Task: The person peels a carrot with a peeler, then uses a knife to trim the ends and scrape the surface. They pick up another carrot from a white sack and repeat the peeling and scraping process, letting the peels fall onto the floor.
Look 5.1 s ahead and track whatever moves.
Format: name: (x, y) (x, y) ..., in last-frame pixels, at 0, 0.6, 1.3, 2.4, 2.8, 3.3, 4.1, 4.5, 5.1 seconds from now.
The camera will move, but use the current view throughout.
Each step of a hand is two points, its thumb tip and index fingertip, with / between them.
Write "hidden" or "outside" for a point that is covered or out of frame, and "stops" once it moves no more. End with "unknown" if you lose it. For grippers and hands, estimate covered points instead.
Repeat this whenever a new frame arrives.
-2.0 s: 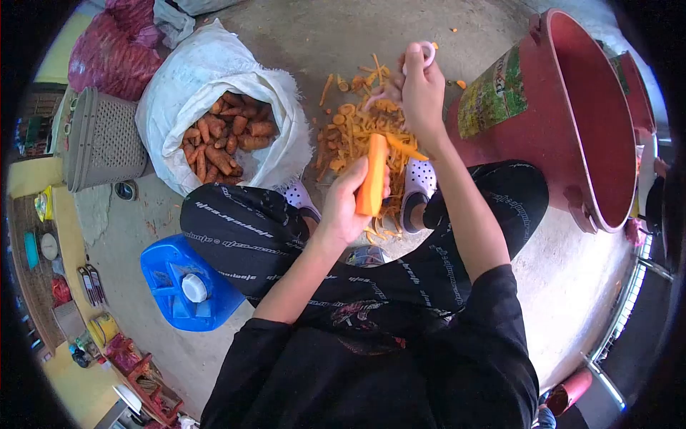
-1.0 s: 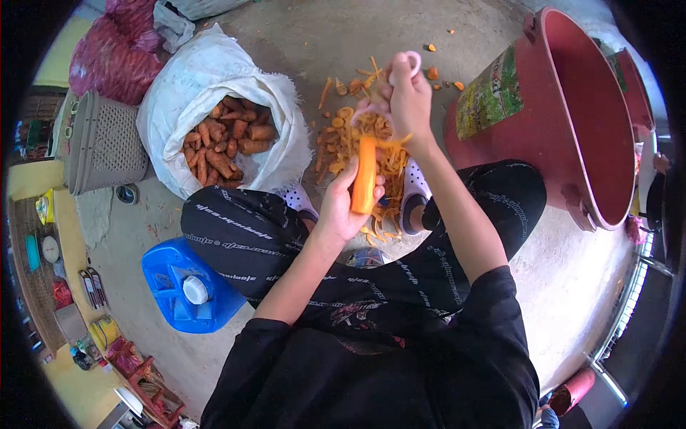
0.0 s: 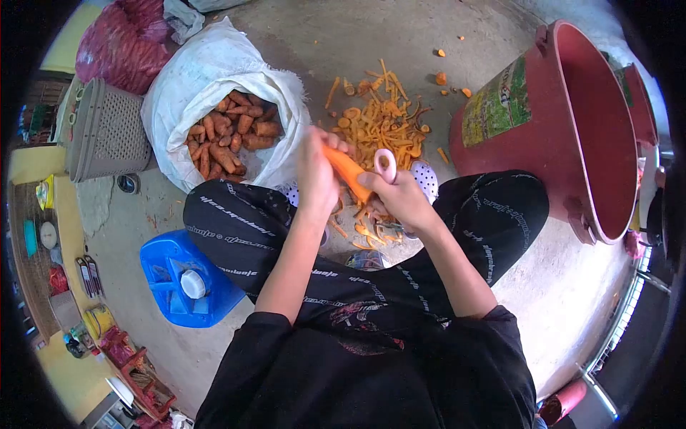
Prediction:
pink Y-shaped peeler: (385, 174) (401, 168) (460, 97) (387, 139) stops
blue-handled knife: (382, 199) (382, 199) (382, 199) (363, 192) (366, 182) (378, 151) (369, 138) (368, 141) (361, 146)
tapered carrot: hidden hidden hidden (261, 117) (254, 108) (358, 148) stops
left hand: (309, 127)/(325, 137) (302, 133)/(311, 140) (180, 122)/(190, 116) (251, 118)/(251, 109) (262, 113)/(251, 109) (376, 158)/(357, 136) (364, 160)/(349, 139) (363, 159)/(354, 141) (366, 165)/(362, 151)
right hand: (363, 177)/(368, 193) (381, 174)/(388, 180) (463, 62)/(460, 72) (370, 191)/(373, 182) (373, 186)/(377, 179) (393, 160)/(395, 152) (348, 169)/(388, 155) (350, 166)/(387, 158) (349, 160)/(384, 163)

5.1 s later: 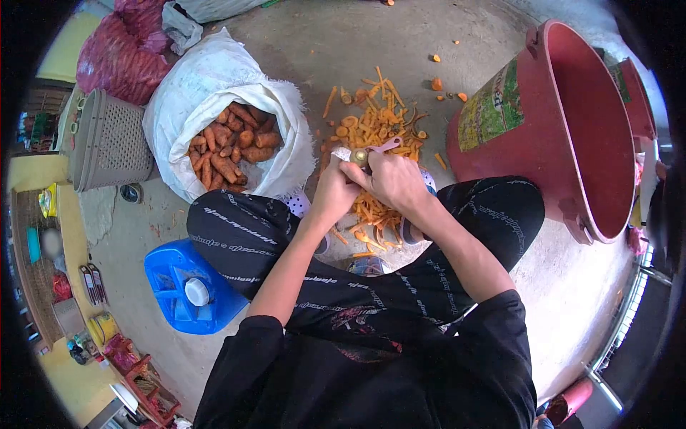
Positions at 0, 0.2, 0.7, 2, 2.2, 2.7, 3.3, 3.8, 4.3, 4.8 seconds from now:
pink Y-shaped peeler: (385, 147) (385, 147) (385, 147) (385, 147) (385, 147) (385, 147) (384, 144) (379, 146) (370, 95) (377, 148)
blue-handled knife: (355, 158) (350, 164) (377, 168) (367, 149) (371, 143) (360, 156) (384, 204) stops
tapered carrot: (353, 162) (341, 153) (328, 166) (345, 164) (344, 156) (346, 183) (373, 182) (369, 181) (360, 174) (354, 177)
left hand: (362, 175)/(357, 161) (353, 167)/(345, 151) (348, 170)/(337, 166) (358, 174)/(357, 151) (352, 164)/(349, 145) (337, 161)/(346, 166) (367, 166)/(377, 171) (362, 163)/(371, 171) (351, 148)/(363, 150) (337, 152)/(357, 153)
right hand: (344, 171)/(379, 173) (340, 179)/(374, 171) (378, 179)/(388, 151) (352, 155)/(386, 160) (355, 154)/(387, 154) (363, 161)/(365, 158) (378, 146)/(386, 155) (373, 147)/(376, 152) (362, 84)/(364, 93) (396, 101)/(374, 122)

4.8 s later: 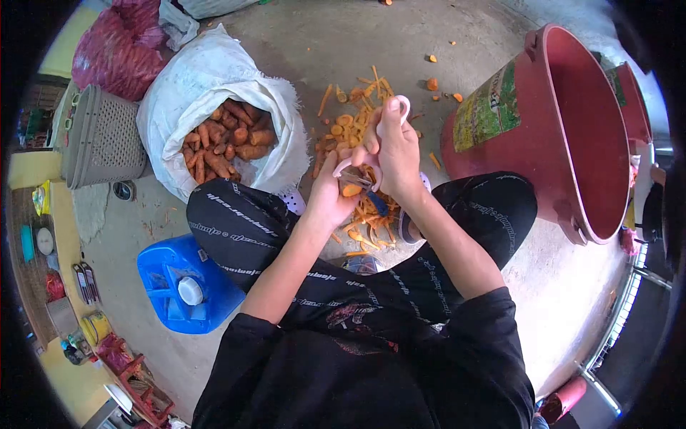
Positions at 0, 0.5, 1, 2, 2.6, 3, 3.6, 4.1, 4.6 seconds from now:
pink Y-shaped peeler: (375, 147) (371, 149) (375, 138) (378, 143) (370, 151) (365, 145) (399, 106) (373, 151) (371, 154)
tapered carrot: (350, 176) (348, 177) (361, 187) (346, 169) (343, 162) (346, 160) (369, 183) (346, 170) (343, 168)
left hand: (334, 151)/(353, 152) (328, 149)/(348, 157) (347, 158)/(365, 149) (335, 149)/(352, 154) (332, 149)/(345, 150) (339, 150)/(355, 146) (358, 164)/(381, 168) (333, 152)/(346, 163) (329, 151)/(348, 158)
right hand: (395, 100)/(373, 121) (388, 101)/(372, 127) (385, 90)/(377, 115) (399, 98)/(377, 122) (390, 101)/(373, 123) (373, 95)/(363, 118) (413, 73)/(400, 86) (387, 106)/(369, 131) (386, 108)/(369, 134)

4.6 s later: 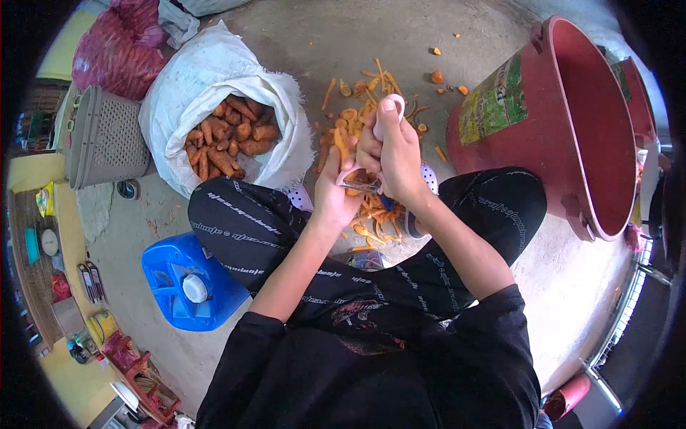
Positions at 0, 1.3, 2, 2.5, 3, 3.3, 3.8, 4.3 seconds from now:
pink Y-shaped peeler: (376, 147) (398, 115) (375, 149) (377, 128) (402, 87) (389, 117) (375, 149) (369, 146)
tapered carrot: (347, 162) (352, 169) (347, 162) (360, 174) (369, 179) (353, 169) (344, 162) (348, 162)
left hand: (333, 145)/(353, 152) (338, 150)/(357, 148) (336, 150)/(353, 144) (348, 157)/(365, 148) (359, 161)/(379, 160) (341, 151)/(361, 151) (333, 149)/(347, 147) (337, 157)/(347, 158)
right hand: (391, 99)/(373, 126) (421, 75)/(399, 95) (395, 99)/(378, 124) (391, 85)/(381, 109) (400, 65)/(395, 80) (411, 77)/(388, 96) (390, 103)/(373, 129) (378, 98)/(367, 124)

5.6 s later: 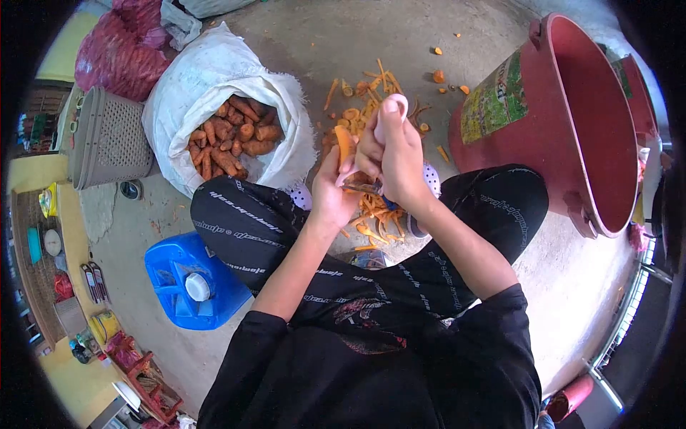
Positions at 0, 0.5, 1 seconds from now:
pink Y-shaped peeler: (377, 145) (376, 147) (391, 105)
tapered carrot: (348, 160) (344, 160) (370, 177)
left hand: (336, 147)/(351, 147) (338, 147)/(348, 152) (357, 163)/(378, 161)
right hand: (396, 100)/(374, 127) (400, 97)/(381, 121) (411, 68)/(398, 88)

